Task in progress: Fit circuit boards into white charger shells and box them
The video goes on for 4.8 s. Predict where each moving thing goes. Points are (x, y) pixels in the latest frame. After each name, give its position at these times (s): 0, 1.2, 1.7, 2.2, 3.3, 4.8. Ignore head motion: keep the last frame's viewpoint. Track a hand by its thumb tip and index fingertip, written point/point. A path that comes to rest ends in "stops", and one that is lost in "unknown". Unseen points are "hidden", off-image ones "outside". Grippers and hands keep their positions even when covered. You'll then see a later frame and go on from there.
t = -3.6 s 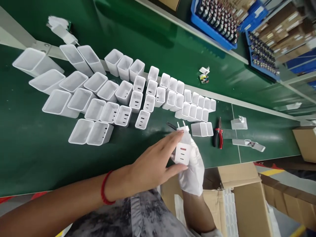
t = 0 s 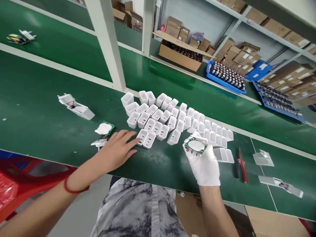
green circuit board with plug cap: (196, 145) (196, 161) (187, 156) stops
white charger shell: (141, 138) (181, 167) (180, 161) (180, 161) (181, 159) (185, 156)
left hand: (136, 145)/(139, 140) (180, 179)/(183, 155) (177, 167)/(185, 153) (178, 167)/(184, 152) (180, 165)/(185, 151) (177, 163)/(182, 148)
right hand: (212, 142)/(201, 134) (200, 171)/(219, 149) (188, 171)/(203, 147) (187, 173)/(200, 147) (185, 162)/(188, 150) (181, 162)/(184, 151)

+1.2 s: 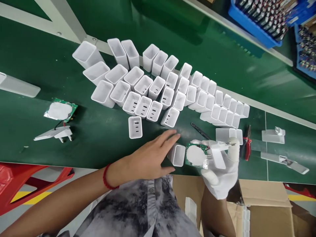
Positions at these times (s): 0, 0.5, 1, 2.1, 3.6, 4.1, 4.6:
green circuit board with plug cap: (197, 155) (186, 149) (185, 148) (183, 146) (185, 141) (190, 142) (195, 144)
white charger shell: (177, 155) (175, 148) (176, 148) (177, 147) (184, 141) (187, 142) (190, 142)
left hand: (174, 168)/(180, 141) (172, 154)/(182, 138) (172, 154)/(182, 137) (175, 153)/(183, 136) (172, 150)/(179, 133) (152, 168)/(159, 152) (148, 165)/(157, 153)
right hand: (201, 167)/(233, 139) (185, 163)/(209, 134) (183, 164)/(205, 134) (182, 151)/(187, 134) (177, 147)/(181, 138) unknown

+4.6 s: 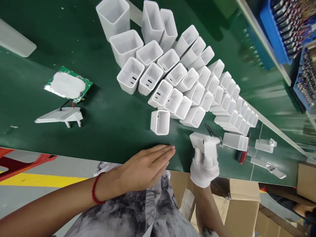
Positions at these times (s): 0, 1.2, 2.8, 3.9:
green circuit board with plug cap: (209, 146) (214, 132) (262, 65) hidden
white charger shell: (199, 143) (207, 150) (251, 74) (302, 73)
white charger shell: (160, 122) (160, 122) (160, 118) (165, 144)
left hand: (166, 164)/(177, 153) (208, 170)/(207, 137) (185, 148)/(200, 138) (160, 154)/(179, 143)
right hand: (198, 152)/(206, 145) (225, 149)/(217, 137) (255, 68)/(266, 62) (284, 29)/(270, 29)

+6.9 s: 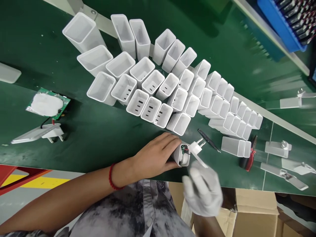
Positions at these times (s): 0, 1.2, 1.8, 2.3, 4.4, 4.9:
white charger shell: (181, 155) hidden (186, 147) (179, 142) hidden (228, 62)
green circuit board with plug cap: (186, 155) hidden (195, 153) (184, 147) hidden (233, 49)
left hand: (181, 164)/(185, 145) (161, 162)/(167, 149) (160, 158)/(167, 149) (160, 157)/(168, 149) unknown

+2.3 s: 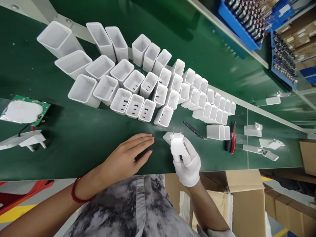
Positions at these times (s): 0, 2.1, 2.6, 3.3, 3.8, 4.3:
white charger shell: (171, 140) hidden (204, 62) stops
green circuit board with plug cap: (177, 144) hidden (206, 52) stops
white charger shell: (252, 149) (252, 149) (252, 149) (256, 142) (260, 146) (228, 150)
green circuit board with plug cap: (266, 153) (266, 153) (266, 153) (264, 143) (269, 144) (235, 145)

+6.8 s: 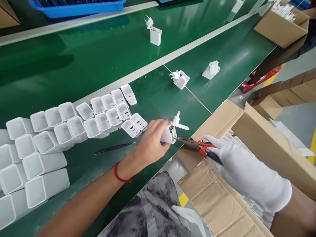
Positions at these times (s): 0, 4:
green circuit board with plug cap: (175, 128) (188, 128)
red and black pliers: (201, 147) (232, 148)
left hand: (164, 138)/(173, 125) (174, 139)/(167, 119)
right hand: (215, 158)/(203, 154) (230, 157)/(228, 159)

